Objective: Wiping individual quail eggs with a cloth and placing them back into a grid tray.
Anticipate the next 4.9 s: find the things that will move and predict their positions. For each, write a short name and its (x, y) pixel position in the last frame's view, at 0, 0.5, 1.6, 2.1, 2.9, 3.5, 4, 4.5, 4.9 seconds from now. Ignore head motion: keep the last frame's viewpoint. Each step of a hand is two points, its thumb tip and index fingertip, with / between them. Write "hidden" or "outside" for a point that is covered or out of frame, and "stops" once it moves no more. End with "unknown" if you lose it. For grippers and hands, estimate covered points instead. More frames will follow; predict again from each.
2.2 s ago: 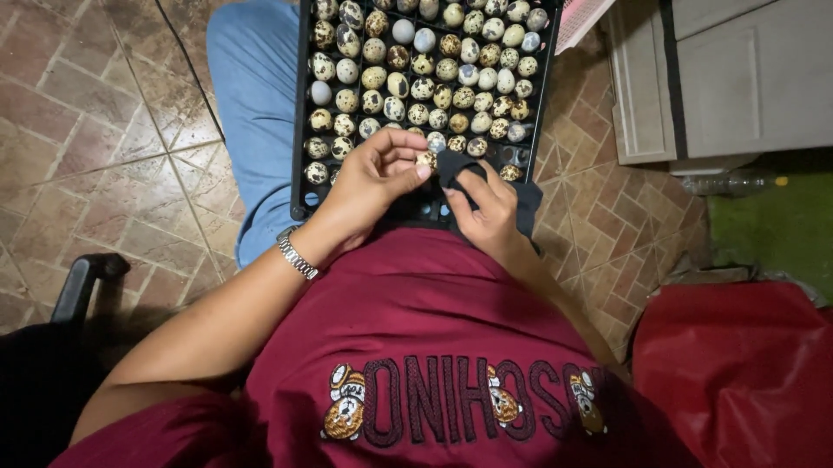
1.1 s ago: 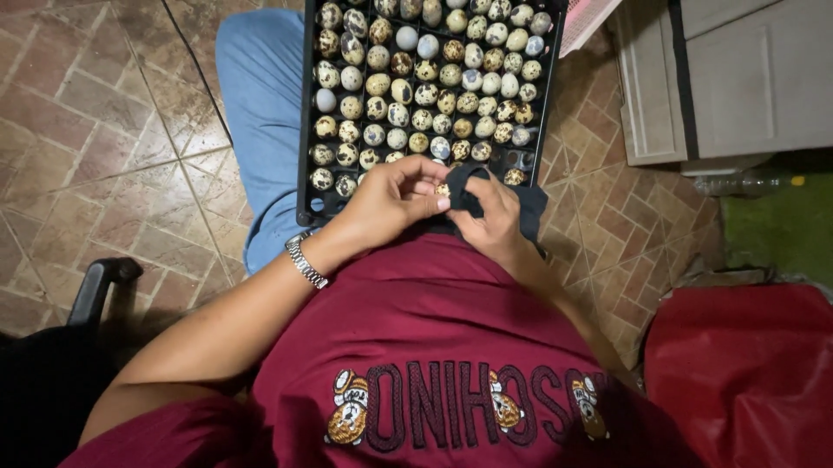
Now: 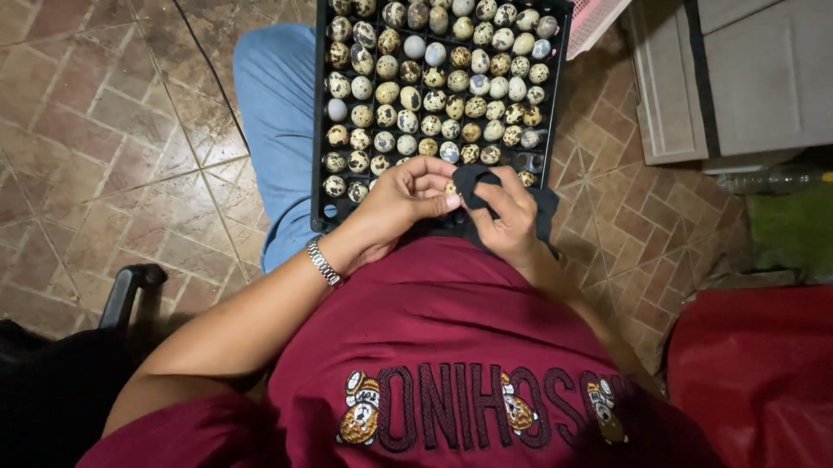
brown-speckled quail egg: (452, 189) (460, 191) (379, 171) (389, 180) (404, 192) stops
left hand: (460, 200)/(458, 171) (461, 196)/(462, 177) (389, 189)/(382, 159) (405, 199)/(399, 186) (376, 194)/(373, 174) (389, 188)/(379, 188) (388, 187)/(379, 187) (379, 201)/(378, 185) (350, 200)/(345, 176)
right hand: (464, 191)/(468, 191) (486, 189)/(483, 198) (481, 179)/(479, 180) (481, 175)/(482, 175) (483, 177)/(482, 172) (480, 174)/(478, 175) (478, 174)/(477, 174) (479, 175)/(478, 176) (480, 177)/(479, 169)

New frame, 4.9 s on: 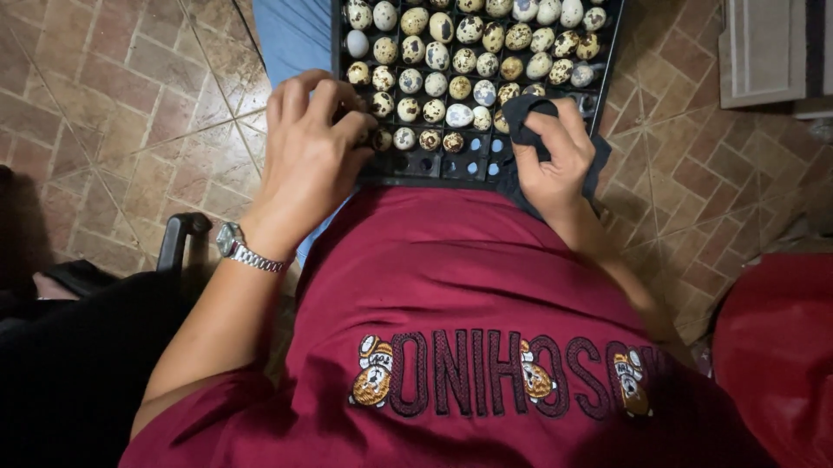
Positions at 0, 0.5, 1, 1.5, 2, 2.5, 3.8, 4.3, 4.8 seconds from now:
pale speckled quail egg: hidden hidden hidden hidden hidden hidden (359, 134) (377, 114) (468, 93)
left hand: (370, 149)/(364, 122) (379, 154)/(378, 128) (384, 135)/(373, 126) (385, 134)/(378, 128) (410, 130)/(398, 129) (419, 137)/(405, 121) (346, 128)/(346, 121) (386, 125)/(374, 103) (471, 98)/(471, 70)
right hand: (518, 122)/(517, 112) (516, 121)/(515, 113) (518, 122)/(514, 114) (515, 121)/(515, 115) (518, 122)/(515, 114) (517, 122)/(514, 114) (518, 119)/(516, 114) (518, 120)/(515, 115) (504, 137)/(510, 144)

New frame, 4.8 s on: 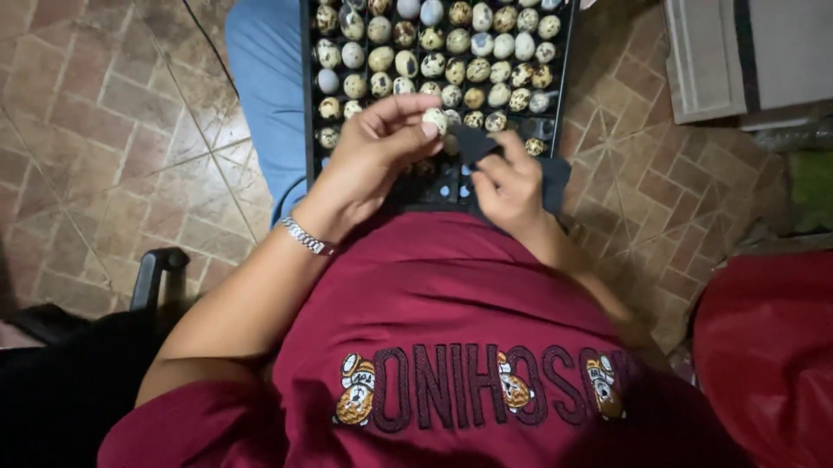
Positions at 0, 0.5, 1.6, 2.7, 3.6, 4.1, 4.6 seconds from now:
dark wiping cloth: (508, 162) (514, 168) (523, 167) stops
pale speckled quail egg: (433, 122) (449, 150) (460, 156) (459, 157) (466, 166) (470, 171) (448, 145)
left hand: (435, 127)/(435, 101) (465, 163)/(459, 129) (474, 162)/(468, 143) (462, 163)/(464, 134) (476, 183)/(480, 145) (475, 174)/(482, 157) (458, 149)/(461, 129)
right hand: (471, 160)/(477, 166) (454, 168)/(463, 149) (465, 167)/(476, 159) (469, 160)/(474, 150) (480, 164)/(479, 154) (479, 160)/(478, 154) (462, 161)/(473, 157)

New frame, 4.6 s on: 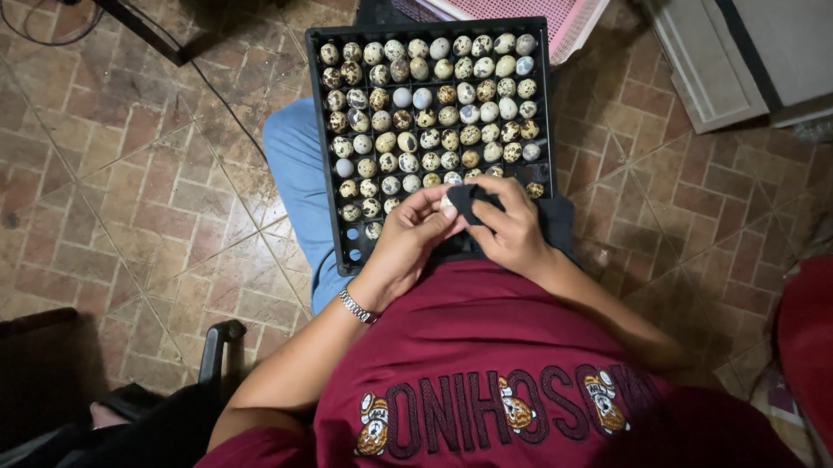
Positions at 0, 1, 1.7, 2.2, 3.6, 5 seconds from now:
dark wiping cloth: (518, 213) (518, 219) (518, 218) (517, 214) (511, 213) (537, 176)
black grid tray of quail eggs: (433, 143) (433, 143) (433, 143) (433, 143) (433, 143) (433, 162)
pale speckled quail egg: (448, 204) (456, 211) (452, 207) (410, 196) (351, 232) (350, 232)
left hand: (456, 207)/(457, 188) (461, 214)/(460, 198) (457, 216)/(455, 200) (413, 210)/(407, 183) (355, 243)/(348, 226) (351, 237)/(325, 187)
right hand: (461, 215)/(471, 210) (470, 214)/(470, 216) (470, 209)/(474, 216) (473, 204)/(483, 205) (472, 200)/(479, 201) (511, 178)/(558, 165)

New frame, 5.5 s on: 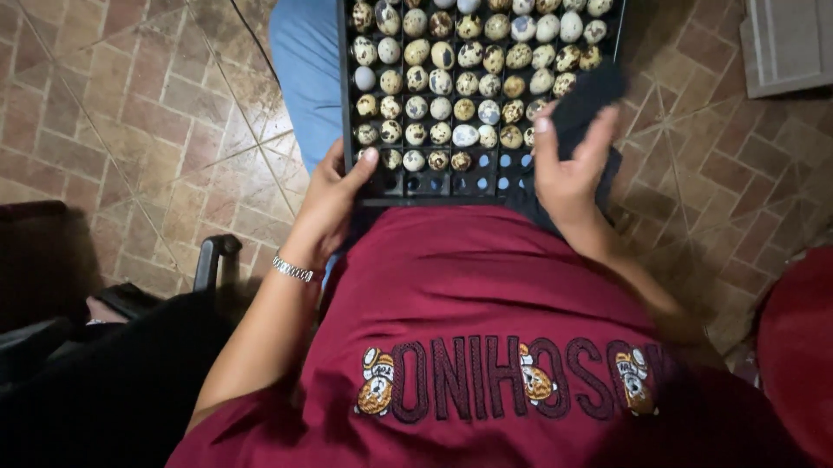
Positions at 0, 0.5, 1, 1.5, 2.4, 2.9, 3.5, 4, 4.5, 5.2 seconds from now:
dark wiping cloth: (582, 110) (570, 125) (591, 103) (574, 106) (554, 122) (561, 128) (552, 119) (559, 134) (552, 127) (547, 126)
black grid tray of quail eggs: (478, 83) (482, 61) stops
cream speckled quail egg: (488, 112) (488, 112) hidden hidden (536, 114) (538, 117) (532, 107) (535, 134) (540, 140) (533, 127)
left hand: (374, 147)/(364, 128) (351, 95)/(287, 43) (500, 85)/(504, 83) (505, 84)/(508, 78) (536, 117)/(524, 95) (540, 125)/(532, 107) (538, 112)/(520, 92) (536, 136)/(534, 110) (533, 121)/(525, 115) (543, 137)/(526, 110)
right hand: (543, 120)/(607, 97) (520, 126)/(546, 103) (563, 109)/(602, 78) (541, 118)/(560, 95) (528, 124)/(550, 103) (548, 127)/(553, 119) (527, 131)/(549, 112) (542, 134)/(552, 140) (530, 140)/(539, 126) (533, 129)/(538, 119)

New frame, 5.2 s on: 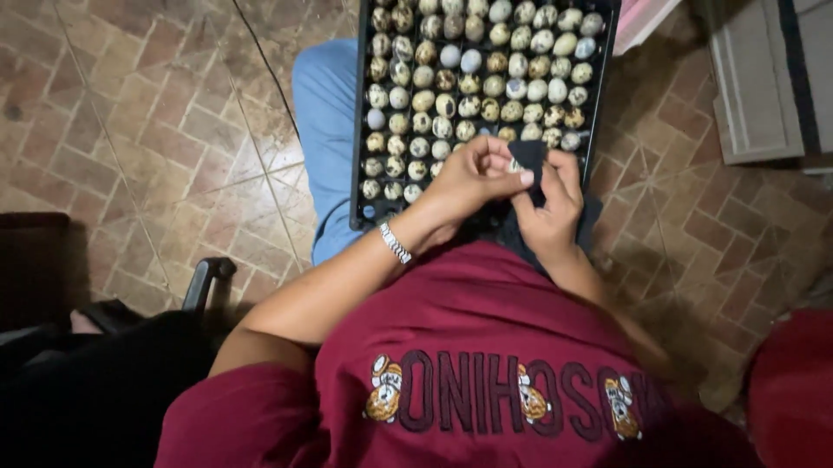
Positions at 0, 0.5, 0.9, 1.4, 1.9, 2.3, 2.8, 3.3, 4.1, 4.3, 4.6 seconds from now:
dark wiping cloth: (531, 169) (538, 185) (535, 169) (543, 179) (529, 169) (535, 174) (529, 171) (527, 180) (521, 172) stops
cream speckled quail egg: (517, 166) (520, 185) (516, 163) (514, 173) (516, 175) (519, 176) (510, 171) hidden hidden hidden hidden
left hand: (528, 178)/(514, 155) (518, 175)/(518, 164) (523, 170)/(514, 154) (520, 178)/(513, 166) (524, 172)/(513, 165) (518, 170)/(516, 159) (520, 174)/(515, 161) (483, 147)/(490, 138) (488, 135)/(491, 132) (495, 135)/(497, 133) (494, 141)/(505, 124)
right hand: (518, 170)/(523, 162) (523, 187)/(532, 182) (509, 186)/(527, 162) (524, 182)/(535, 185) (519, 177)/(526, 169) (527, 176)/(535, 176) (522, 175)/(527, 172) (529, 169)/(538, 171) (518, 166)/(522, 167) stops

